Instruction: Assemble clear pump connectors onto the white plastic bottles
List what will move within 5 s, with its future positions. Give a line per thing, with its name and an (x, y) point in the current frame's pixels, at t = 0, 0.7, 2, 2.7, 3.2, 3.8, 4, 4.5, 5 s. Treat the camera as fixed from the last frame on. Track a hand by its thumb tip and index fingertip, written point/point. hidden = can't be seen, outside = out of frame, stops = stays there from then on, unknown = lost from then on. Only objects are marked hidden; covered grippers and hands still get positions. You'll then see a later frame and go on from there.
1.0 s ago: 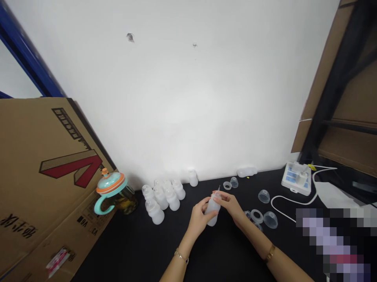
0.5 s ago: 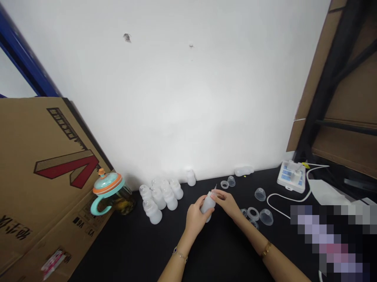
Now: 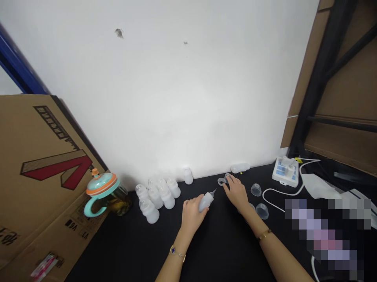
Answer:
white plastic bottle with clear spout: (205, 202) (207, 204) (198, 198) (202, 199) (202, 201) stops
clear dome cap: (228, 178) (229, 178) (221, 181) (220, 182) (217, 183) (212, 187) stops
left hand: (205, 207)/(205, 196) (207, 209)/(208, 198) (197, 192)/(201, 193) (203, 198)/(202, 192) stops
right hand: (226, 183)/(226, 177) (227, 181)/(226, 175) (225, 177)/(226, 176) (225, 177)/(226, 178) (221, 180)/(221, 177) (217, 183)/(217, 181) stops

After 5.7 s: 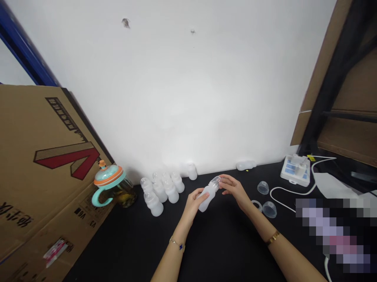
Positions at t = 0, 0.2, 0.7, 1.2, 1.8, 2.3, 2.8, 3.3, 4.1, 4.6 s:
clear dome cap: (215, 183) (215, 183) (215, 183) (214, 183) (214, 183) (213, 181) (213, 181) (207, 192) (206, 197) (206, 198)
left hand: (210, 192)/(209, 190) (209, 193)/(209, 190) (209, 193)/(208, 190) (209, 193)/(209, 191) (208, 192)/(208, 191) (207, 190)/(208, 191) (210, 194)/(206, 184) (202, 188)/(208, 185) stops
right hand: (220, 182)/(219, 177) (220, 182)/(219, 177) (220, 183)/(219, 177) (219, 182)/(218, 178) (219, 182)/(217, 177) (212, 193)/(215, 174) (209, 199)/(215, 172) (209, 206)/(205, 183) (208, 209)/(201, 186) (207, 209)/(201, 188)

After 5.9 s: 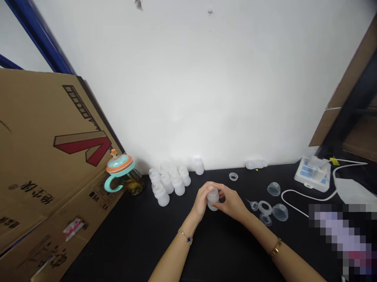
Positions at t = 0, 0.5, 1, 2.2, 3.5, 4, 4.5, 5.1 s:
white plastic bottle with clear spout: (213, 201) (213, 195) (194, 187) (188, 183) stops
clear dome cap: (213, 193) (213, 186) (193, 177) (185, 174) stops
white plastic bottle: (199, 166) (199, 166) (199, 166) (199, 166) (198, 162) (210, 174) (214, 182) (213, 181)
clear dome cap: (274, 189) (274, 189) (274, 189) (274, 189) (274, 189) (274, 189) (270, 187) (265, 185)
left hand: (212, 185)/(216, 190) (217, 191)/(213, 181) (197, 180)/(190, 169) (211, 190)/(210, 182) (202, 162)/(186, 156) (211, 171)/(198, 162) (214, 179)/(200, 167) (215, 186)/(202, 171)
right hand: (214, 203)/(209, 185) (214, 197)/(212, 177) (214, 198)/(212, 178) (224, 189)/(222, 184) (232, 184)/(230, 183) (232, 184)/(231, 183) (253, 175)/(253, 170) (268, 181)/(265, 173)

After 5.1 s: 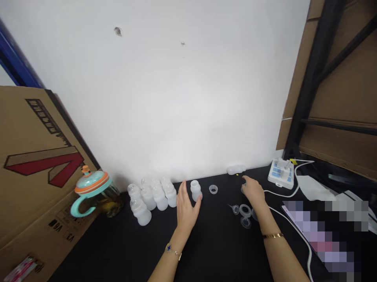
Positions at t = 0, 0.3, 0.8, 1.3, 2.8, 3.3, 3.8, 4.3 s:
translucent screw ring: (213, 190) (213, 190) (213, 190) (213, 190) (213, 193) (199, 191) (196, 195) (196, 195)
clear silicone spout: (235, 209) (235, 209) (235, 209) (235, 210) (214, 198) (203, 198) (203, 198) (203, 192)
clear dome cap: (243, 189) (235, 191) stops
left hand: (198, 195)/(185, 181) (199, 195)/(187, 182) (199, 196)/(188, 182) (200, 196)/(189, 182) (201, 199)/(202, 189) (195, 190)/(195, 185) (195, 190)/(195, 186) (200, 194)/(199, 187)
right hand: (246, 185)/(244, 177) (237, 186)/(234, 178) (234, 200)/(228, 200) (241, 207)/(231, 206) (216, 194)/(213, 197) (206, 197)/(200, 197) (205, 196)/(200, 196) (206, 193)/(204, 188)

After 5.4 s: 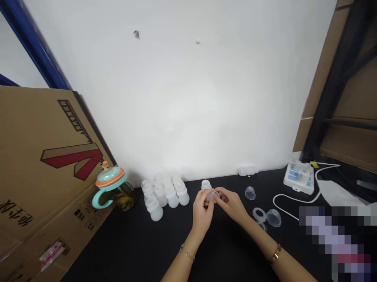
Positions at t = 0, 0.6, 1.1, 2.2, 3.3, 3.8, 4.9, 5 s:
left hand: (212, 196)/(215, 190) (211, 194)/(211, 188) (211, 194)/(212, 193) (209, 194)/(209, 194) (209, 194)/(208, 194) (211, 196)/(210, 197) stops

